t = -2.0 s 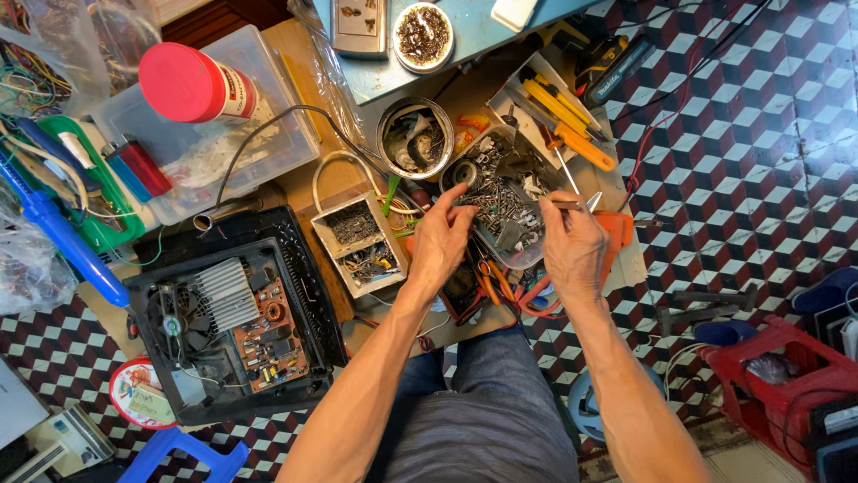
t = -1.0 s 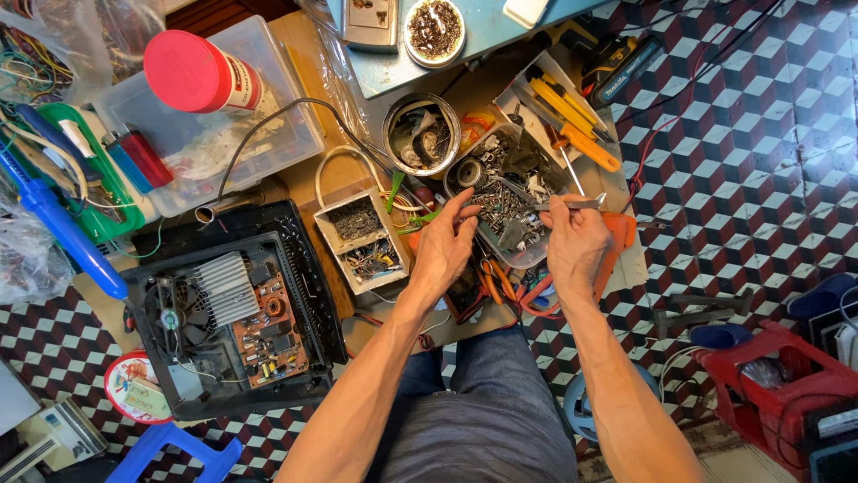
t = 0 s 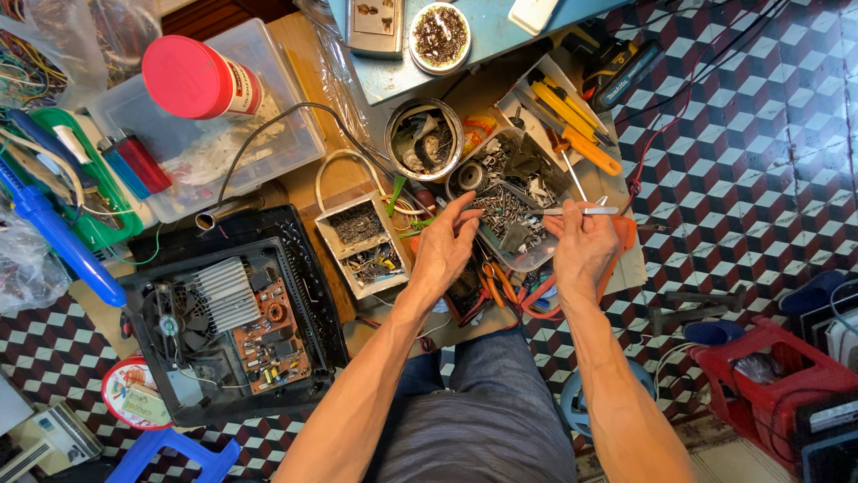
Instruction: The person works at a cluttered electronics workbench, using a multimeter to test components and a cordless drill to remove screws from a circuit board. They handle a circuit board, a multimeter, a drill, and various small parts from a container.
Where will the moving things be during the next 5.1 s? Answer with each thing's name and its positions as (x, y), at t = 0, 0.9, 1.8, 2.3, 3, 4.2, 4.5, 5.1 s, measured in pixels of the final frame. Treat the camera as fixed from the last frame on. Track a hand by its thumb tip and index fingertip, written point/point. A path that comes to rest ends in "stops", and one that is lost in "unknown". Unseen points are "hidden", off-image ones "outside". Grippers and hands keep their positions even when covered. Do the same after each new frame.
metal tweezers: (579, 211) (620, 231) (626, 294) (500, 293) (353, 292) (544, 177) (406, 203) (338, 234)
circuit board with heatsink: (257, 326) (257, 326) (257, 326) (257, 326) (257, 326) (257, 326) (257, 326) (199, 259)
left hand: (473, 221)/(470, 191) (505, 217)/(515, 210) (465, 226)/(482, 230) (480, 300)/(489, 286) (250, 289)/(268, 268) (473, 131)/(473, 119) (261, 285)/(264, 271) (228, 234)/(258, 235)
right hand: (569, 205)/(569, 207) (633, 221)/(616, 219) (526, 318)/(531, 303) (552, 325)/(540, 311) (333, 300)/(334, 283) (524, 160)/(524, 154) (374, 190)/(377, 180) (314, 219)/(317, 222)

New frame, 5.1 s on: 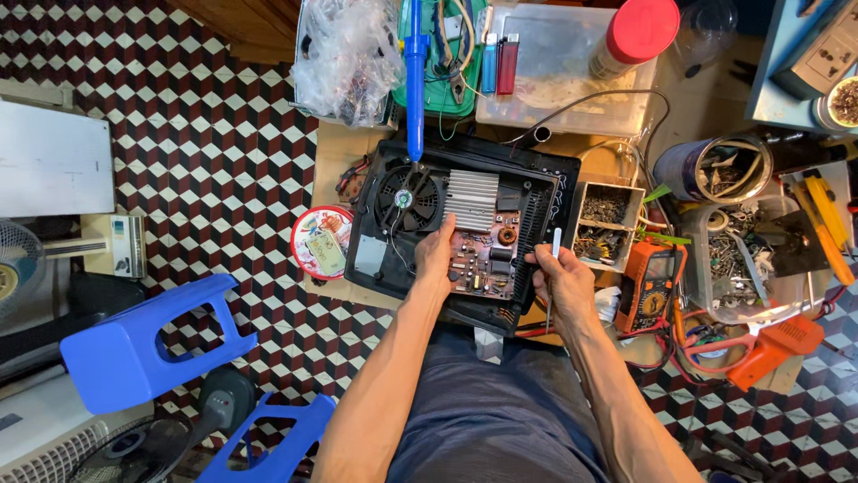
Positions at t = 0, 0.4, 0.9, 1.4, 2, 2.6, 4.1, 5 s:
metal tweezers: (552, 272) (553, 279) (633, 322) (791, 434) outside outside outside outside
circuit board with heatsink: (483, 235) (482, 237) (536, 259) (696, 329) (845, 369) (775, 327) (813, 267) (740, 253)
left hand: (449, 216)/(459, 229) (452, 225)/(460, 229) (507, 251)/(512, 235) (679, 318)/(693, 300) outside (818, 344)/(774, 308) (830, 346)/(771, 291) (770, 284)/(767, 282)
right hand: (542, 250)/(538, 253) (549, 255)/(544, 256) (637, 293)/(629, 289) (818, 402)/(798, 386) outside (833, 340)/(813, 345) outside/(841, 314) outside

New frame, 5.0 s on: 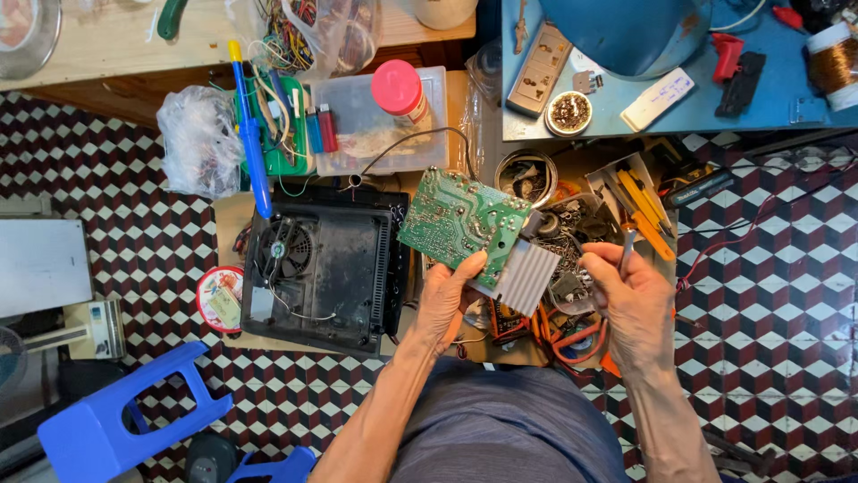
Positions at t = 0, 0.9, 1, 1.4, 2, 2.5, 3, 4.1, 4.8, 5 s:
metal tweezers: (625, 258) (524, 261) (519, 262) (507, 265) (511, 261) (517, 257) (516, 273) (552, 283) (570, 332) (589, 337)
circuit board with heatsink: (476, 236) (449, 234) (449, 235) (453, 241) (455, 244) (457, 243) (459, 245) (472, 261) (483, 296) (482, 297)
left hand: (475, 258)/(490, 256) (469, 260)/(478, 257) (469, 261)/(479, 259) (478, 266)/(483, 269) (485, 265)/(485, 275) (485, 266)/(488, 266) (488, 267)/(490, 272) (492, 284)/(496, 299) (464, 304)/(479, 292) (463, 305)/(473, 292)
right hand: (588, 257)/(585, 246) (498, 266)/(497, 258) (495, 264)/(495, 259) (491, 266)/(496, 261) (495, 264)/(500, 261) (501, 259)/(508, 259) (502, 275)/(501, 262) (537, 289)/(531, 290) (576, 300)/(543, 291) (591, 298)/(569, 290)

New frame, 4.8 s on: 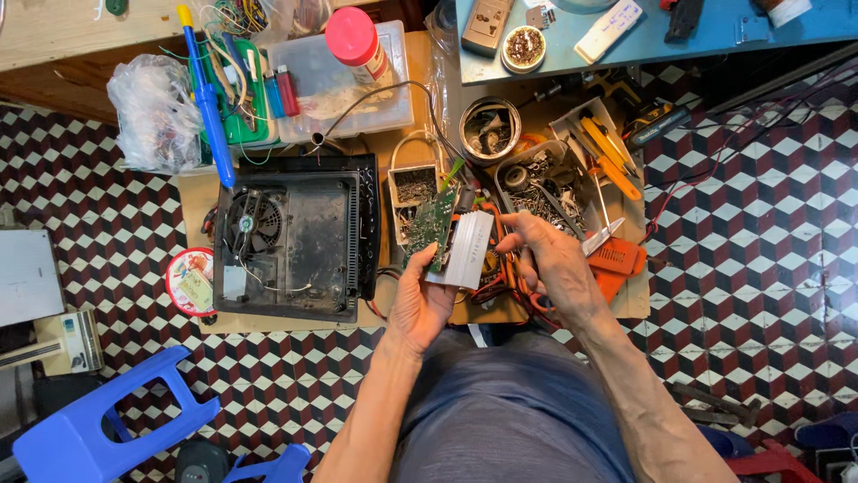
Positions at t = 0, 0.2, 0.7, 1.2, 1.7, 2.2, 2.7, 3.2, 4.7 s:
metal tweezers: (528, 255) (551, 265) (552, 253) hidden hidden hidden hidden hidden hidden
circuit board with heatsink: (448, 239) (447, 241) (422, 240) (356, 236) (358, 257) (397, 250) (413, 213) (408, 194) (394, 194)
yellow and black cordless drill: (641, 115) (641, 115) (641, 115) (641, 115) (641, 115) (629, 139) (693, 129) (753, 300) (609, 278)
left hand: (429, 247)/(443, 236) (429, 249)/(439, 238) (418, 251)/(424, 246) (366, 252)/(370, 238) (368, 267)/(372, 259) (413, 266)/(408, 253) (428, 230)/(433, 217) (424, 217)/(427, 205) (413, 217)/(425, 226)
right hand: (529, 219)/(502, 222) (548, 225)/(530, 226) (553, 264)/(551, 240) (546, 227)/(546, 206) (663, 190)/(670, 180) (604, 115)/(619, 91) (678, 159)/(692, 159) (706, 339)/(715, 306) (565, 310)/(570, 296)

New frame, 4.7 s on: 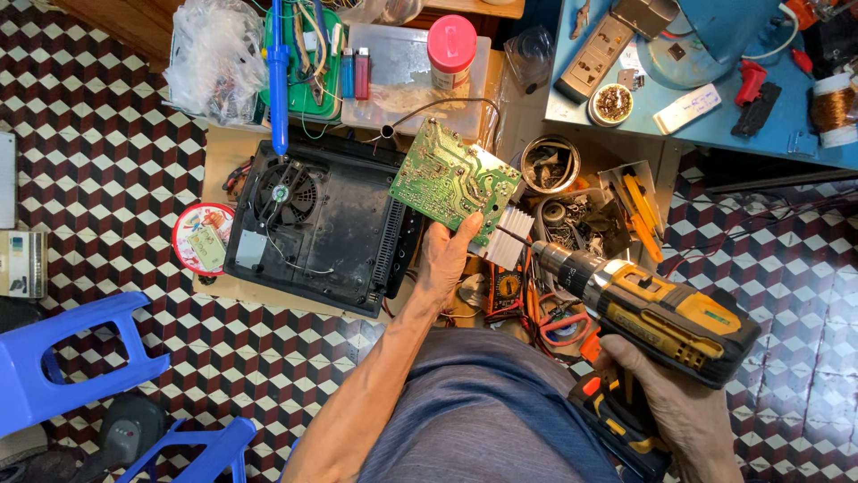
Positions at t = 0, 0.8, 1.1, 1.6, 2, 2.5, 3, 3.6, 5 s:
circuit board with heatsink: (463, 190) (465, 190) (465, 189) (468, 191) (471, 189) (469, 193) (470, 193) (475, 195) (499, 205)
yellow and black cordless drill: (657, 322) (647, 316) (647, 315) (638, 305) (642, 303) (637, 302) (639, 305) (632, 302) (695, 338)
left hand: (478, 218)/(482, 229) (482, 222)/(477, 242) (481, 222)/(480, 239) (481, 225)/(468, 249) (484, 226)/(469, 248) (482, 227)/(469, 252) (486, 229)/(479, 249) (488, 234)/(486, 251) (478, 207)/(491, 208)
right hand: (614, 342)/(616, 330) (604, 334)/(606, 322) (605, 333)/(612, 316) (596, 327)/(601, 316) (596, 323)/(600, 310) (593, 325)/(596, 311) (590, 325)/(597, 313) (585, 323)/(590, 320) (667, 337)/(665, 311)

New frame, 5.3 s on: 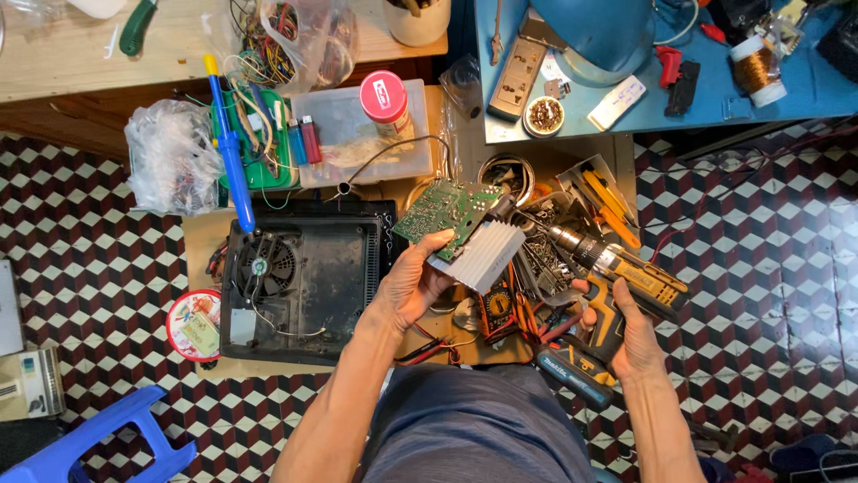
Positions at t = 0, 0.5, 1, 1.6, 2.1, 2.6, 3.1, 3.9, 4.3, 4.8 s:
circuit board with heatsink: (459, 231) (445, 199) (440, 192) (454, 208) (451, 205) (452, 209) (446, 212) (433, 211) (431, 211) (440, 211)
yellow and black cordless drill: (623, 284) (589, 229) (581, 230) (581, 211) stops
left hand: (443, 232)/(455, 233) (451, 221)/(455, 216) (449, 214)/(452, 206) (455, 217)/(464, 217) (457, 219)/(467, 223) (456, 229)/(464, 242) (442, 229)/(453, 226) (436, 229)/(444, 223) (437, 229)/(439, 220) (452, 239)/(458, 238)
right hand: (621, 280)/(599, 269) (587, 228)/(569, 225) (574, 242)/(563, 245) (560, 209)/(542, 216) (495, 230)/(490, 226) (496, 236)/(489, 238) (510, 227)/(496, 224) (501, 230)/(488, 220) (500, 231)/(489, 222) (487, 223)/(479, 221)

